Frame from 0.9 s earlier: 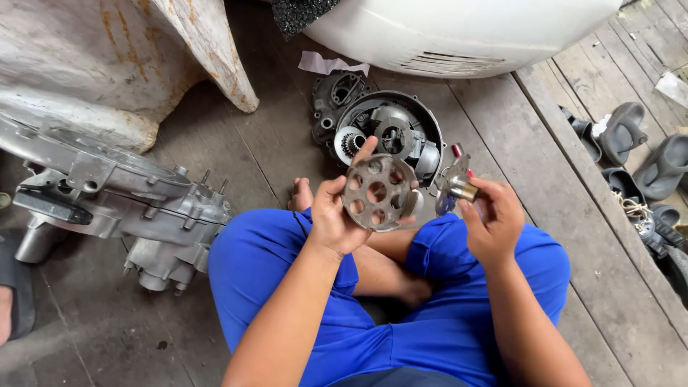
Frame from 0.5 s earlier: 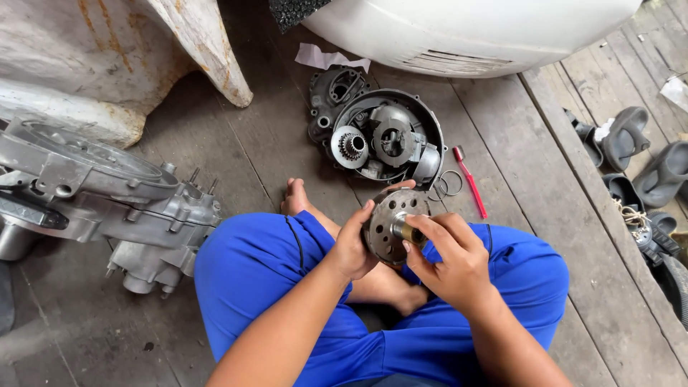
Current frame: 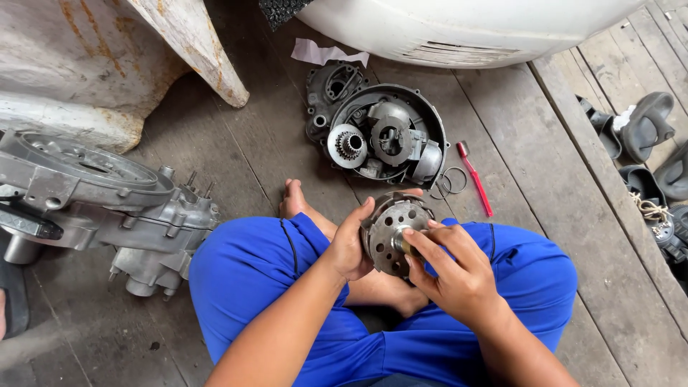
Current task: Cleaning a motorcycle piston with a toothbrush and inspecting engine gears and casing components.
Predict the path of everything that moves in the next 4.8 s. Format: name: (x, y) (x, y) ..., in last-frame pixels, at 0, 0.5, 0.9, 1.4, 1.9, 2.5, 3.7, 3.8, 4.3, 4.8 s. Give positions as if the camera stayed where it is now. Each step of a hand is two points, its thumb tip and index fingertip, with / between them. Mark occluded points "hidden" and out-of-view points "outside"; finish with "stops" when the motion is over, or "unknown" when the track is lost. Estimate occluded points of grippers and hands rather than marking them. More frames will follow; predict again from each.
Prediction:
round metal clutch basket with holes: (394, 231) (387, 226) (391, 230) (393, 231) (392, 231) (392, 229) (348, 198) (306, 179) (305, 181) (327, 210)
perforated metal plate with brass hub: (401, 238) (424, 259) (405, 244) (403, 238) (399, 239) (401, 234) (344, 203) (303, 184) (301, 183) (322, 209)
toothed gear on a silver disc: (347, 145) (347, 145) (347, 145) (347, 145) (347, 145) (347, 145) (347, 145) (347, 145) (341, 120) (339, 221)
left hand: (374, 195)/(419, 194) (366, 192)/(405, 191) (377, 202)/(418, 203) (375, 203)/(415, 201) (373, 204)/(416, 200) (371, 206)/(413, 195) (306, 192)/(348, 155) (257, 177)/(299, 138) (251, 183)/(300, 133) (289, 204)/(342, 163)
right hand: (411, 252)/(408, 234) (437, 269)/(442, 246) (415, 260)/(416, 244) (416, 248)/(413, 234) (413, 252)/(411, 239) (417, 246)/(415, 230) (396, 230)/(408, 187) (379, 189)/(383, 164) (348, 136)/(346, 120) (350, 232)/(349, 209)

